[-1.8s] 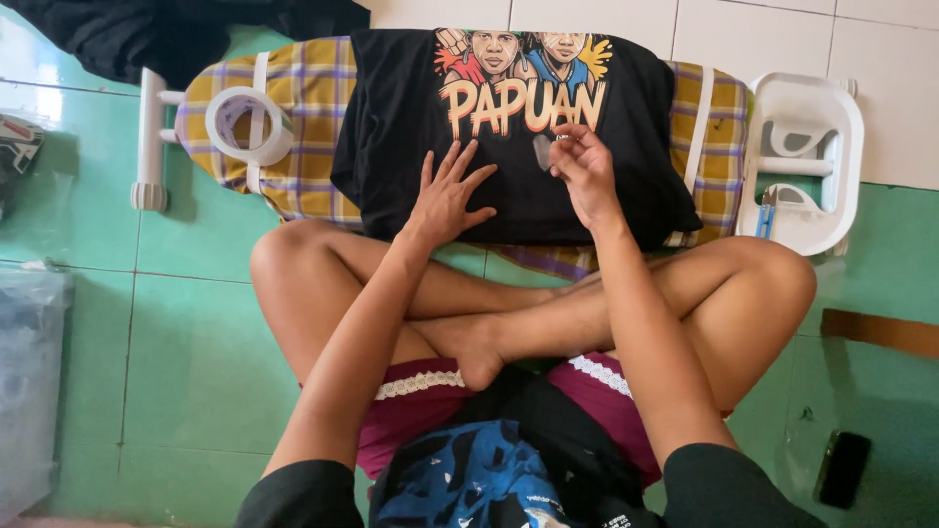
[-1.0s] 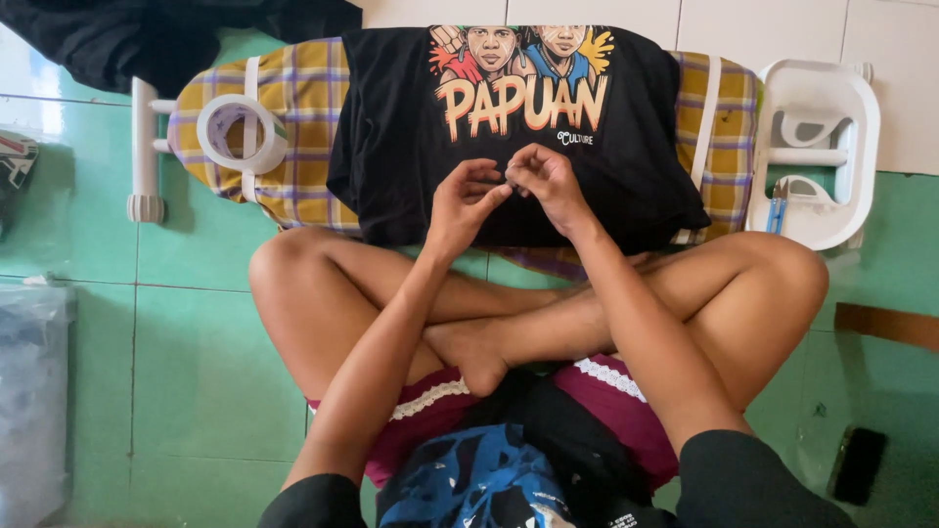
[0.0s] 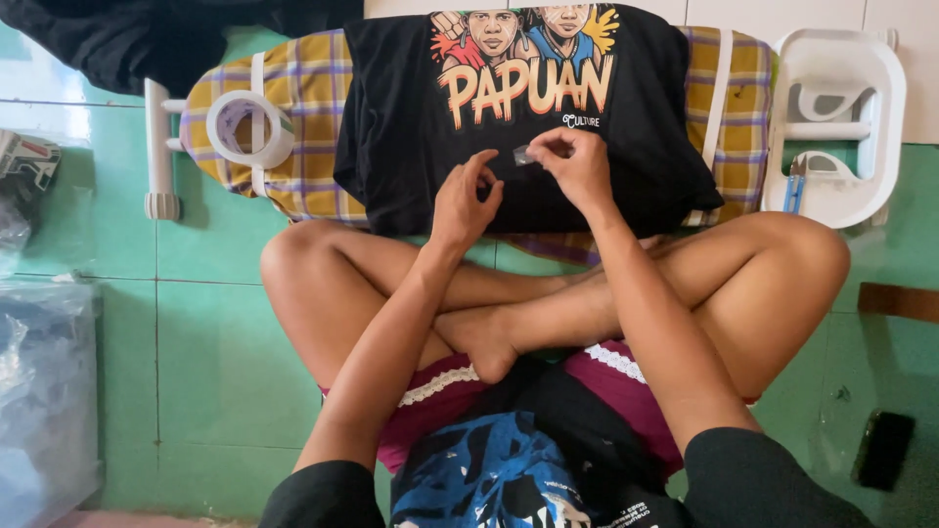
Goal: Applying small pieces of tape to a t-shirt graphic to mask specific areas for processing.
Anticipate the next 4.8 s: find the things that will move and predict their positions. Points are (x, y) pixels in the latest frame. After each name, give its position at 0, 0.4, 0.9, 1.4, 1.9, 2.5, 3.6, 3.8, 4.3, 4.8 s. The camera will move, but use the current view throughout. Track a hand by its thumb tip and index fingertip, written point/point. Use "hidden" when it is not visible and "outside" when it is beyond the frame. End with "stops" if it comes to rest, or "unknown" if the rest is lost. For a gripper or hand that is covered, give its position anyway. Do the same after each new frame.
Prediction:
small piece of clear tape: (524, 154) (513, 177) (521, 174) (521, 171) (515, 193) (517, 180) (518, 172) (513, 183) (539, 141) (520, 163)
left hand: (499, 187)/(494, 153) (507, 202)/(504, 160) (506, 201)/(501, 186) (507, 200)/(501, 187) (506, 205)/(496, 134) (505, 204)/(502, 164) (508, 206)/(507, 196) (507, 207)/(516, 154) (506, 207)/(513, 155) (509, 194)/(497, 193)
right hand: (534, 149)/(531, 141) (515, 175)/(517, 170) (504, 183)/(519, 170) (514, 175)/(521, 167) (523, 188)/(523, 181) (523, 174)/(521, 169) (514, 174)/(525, 175) (519, 174)/(528, 173) (550, 136)/(554, 139) (528, 162)/(529, 155)

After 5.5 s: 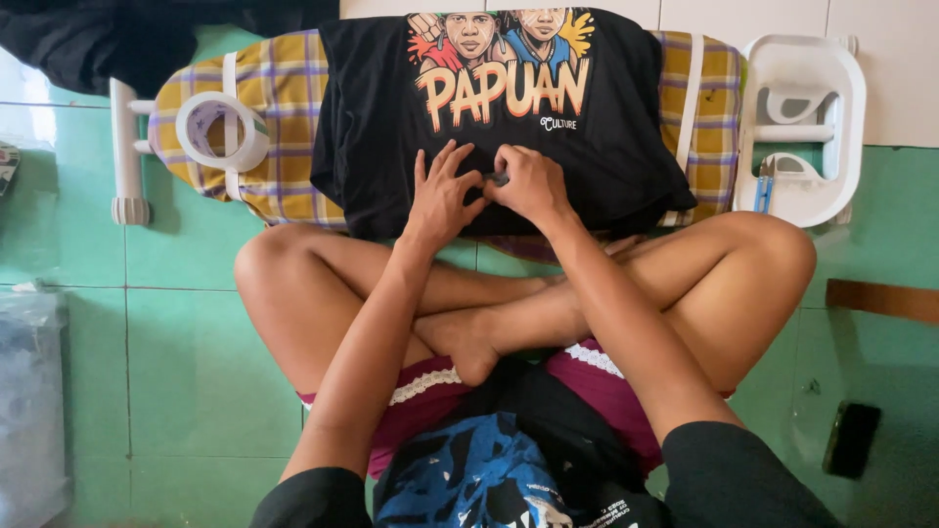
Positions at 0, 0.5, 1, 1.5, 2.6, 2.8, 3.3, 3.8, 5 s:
small piece of clear tape: (496, 179) (497, 180) (520, 146) (497, 168) (498, 171) (496, 179) (499, 177) (502, 175) (511, 153)
left hand: (484, 203)/(477, 190) (488, 206)/(479, 193) (488, 206)/(486, 153) (490, 187)/(480, 179) (492, 197)/(488, 151) (493, 199)/(487, 151) (492, 198)/(488, 156) (489, 202)/(488, 157) (488, 186)/(494, 170)
right hand: (484, 181)/(502, 174) (497, 178)/(503, 176) (530, 144)/(530, 142) (507, 162)/(502, 157) (493, 174)/(500, 169) (501, 181)/(500, 176) (501, 173)/(499, 168) (488, 180)/(501, 175) (510, 152)/(513, 125)

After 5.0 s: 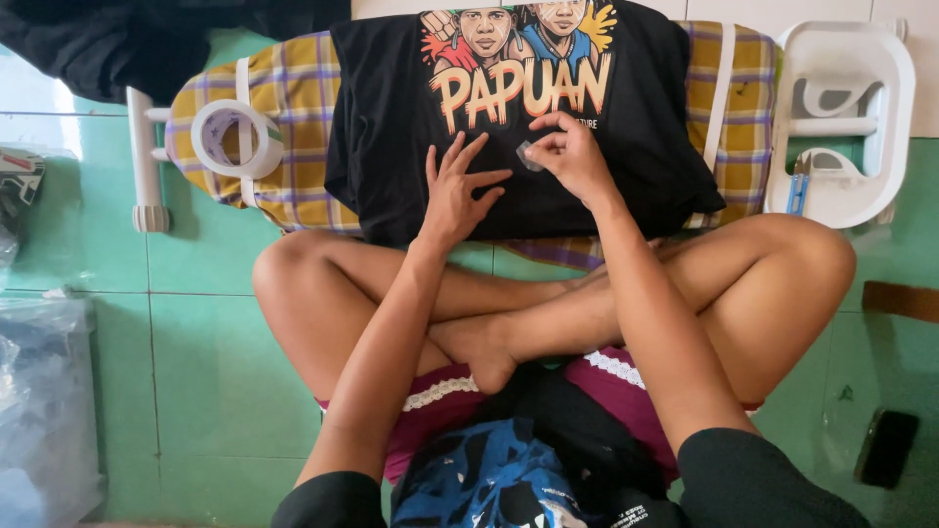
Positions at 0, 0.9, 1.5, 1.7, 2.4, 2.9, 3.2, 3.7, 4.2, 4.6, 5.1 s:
small piece of clear tape: (528, 155) (521, 172) (504, 176) (506, 177) (505, 181) (505, 180) (504, 181) (540, 143) (516, 165) (505, 183) (504, 186)
left hand: (504, 189)/(511, 173) (503, 177)/(502, 178) (499, 176)/(497, 180) (500, 178)/(497, 180) (500, 179)/(498, 183) (501, 181)/(498, 183) (497, 181)/(498, 181) (501, 200)/(502, 160) stops
right hand: (527, 154)/(531, 126) (512, 167)/(514, 160) (500, 179)/(508, 171) (501, 180)/(508, 173) (501, 183)/(511, 180) (499, 183)/(512, 181) (505, 182)/(508, 174) (545, 140)/(552, 111) (517, 161)/(516, 138) (504, 186)/(506, 157) (516, 184)/(512, 140)

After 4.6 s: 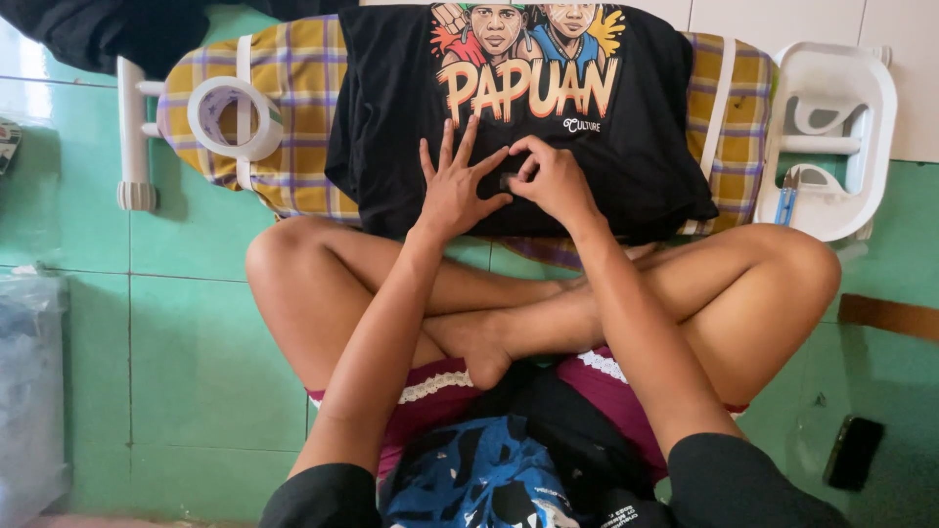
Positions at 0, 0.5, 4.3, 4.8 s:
small piece of clear tape: (509, 180) (509, 183) (473, 122) (466, 173)
right hand: (509, 183)/(512, 154) (521, 182)/(519, 138) (473, 198)/(480, 186) (469, 186)/(468, 155)

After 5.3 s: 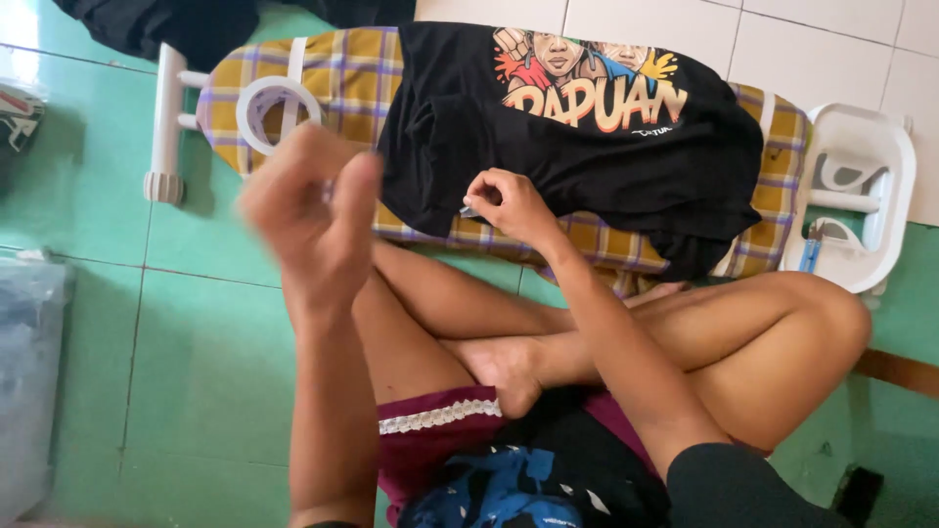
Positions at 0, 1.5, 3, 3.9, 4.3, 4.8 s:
small piece of clear tape: (469, 211) (670, 207) (637, 232) (574, 195) stops
black t-shirt with Papuan graphic: (572, 138) (595, 140) (577, 145) stops
left hand: (374, 176)/(353, 217) (468, 184)/(448, 176) (533, 238)/(506, 238) (547, 231)/(554, 194) (546, 227)/(545, 201) (550, 230)/(556, 193)
right hand: (470, 197)/(474, 200) (678, 201)/(680, 203) (622, 242)/(626, 225) (562, 199)/(565, 168) (570, 195)/(569, 172) (581, 194)/(577, 171)

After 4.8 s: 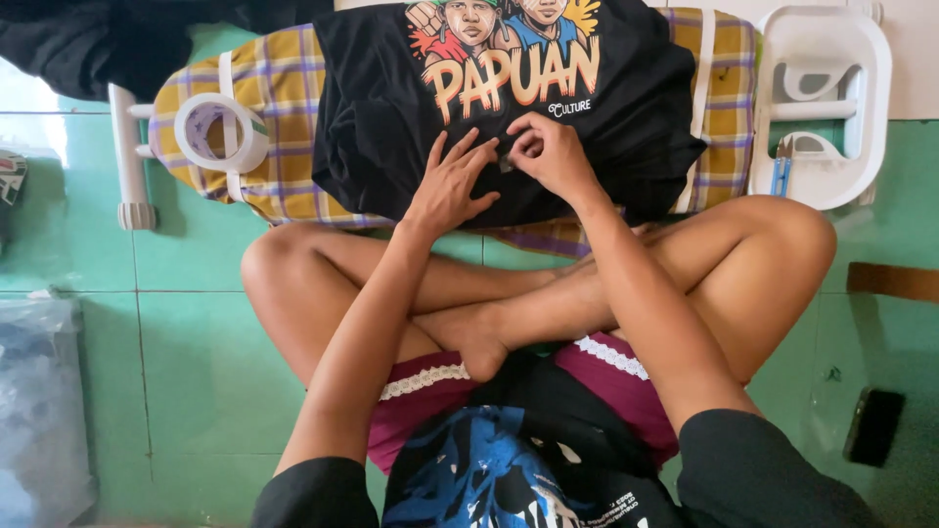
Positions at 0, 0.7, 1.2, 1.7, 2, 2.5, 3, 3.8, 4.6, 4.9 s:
small piece of clear tape: (508, 161) (530, 137) (515, 166) (513, 163) (506, 170) (513, 169) (511, 165) (511, 155) (519, 155) (521, 149)
left hand: (497, 197)/(493, 160) (504, 191)/(495, 184) (503, 203)/(499, 143) (501, 204)/(498, 144) (502, 204)/(498, 145) (502, 205)/(498, 146) (503, 206)/(499, 147) (503, 205)/(500, 153) (503, 188)/(498, 179) (506, 189)/(498, 180)
right hand: (515, 156)/(507, 134) (535, 130)/(539, 108) (503, 172)/(496, 135) (506, 166)/(497, 125) (494, 182)/(492, 126) (499, 179)/(496, 127) (503, 176)/(505, 120) (518, 146)/(521, 108) (523, 139)/(525, 116) (527, 137)/(529, 115)

